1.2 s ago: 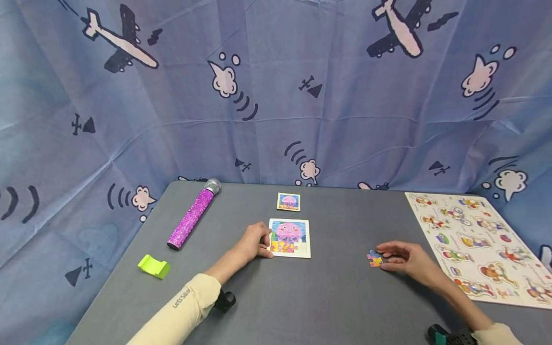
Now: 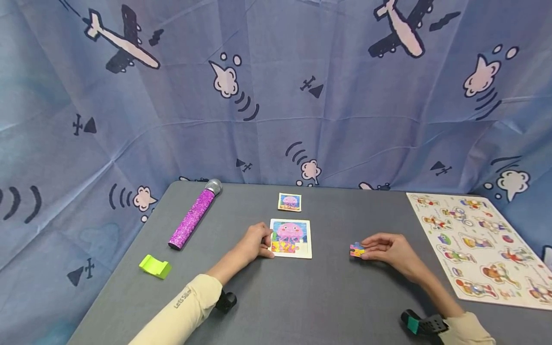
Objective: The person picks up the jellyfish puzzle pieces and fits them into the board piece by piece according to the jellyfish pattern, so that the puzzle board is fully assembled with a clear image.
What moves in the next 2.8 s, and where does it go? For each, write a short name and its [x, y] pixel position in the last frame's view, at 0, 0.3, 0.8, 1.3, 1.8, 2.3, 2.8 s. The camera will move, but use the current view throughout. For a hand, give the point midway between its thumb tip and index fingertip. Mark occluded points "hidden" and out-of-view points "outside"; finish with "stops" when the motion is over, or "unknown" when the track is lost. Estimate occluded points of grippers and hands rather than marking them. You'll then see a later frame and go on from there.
colorful jigsaw puzzle piece: [357, 250] [346, 247] [326, 247] [316, 247] [306, 247] [302, 248] [301, 248]
right hand: [370, 249] [359, 246] [339, 246] [329, 245] [320, 245] [315, 246] [314, 247]

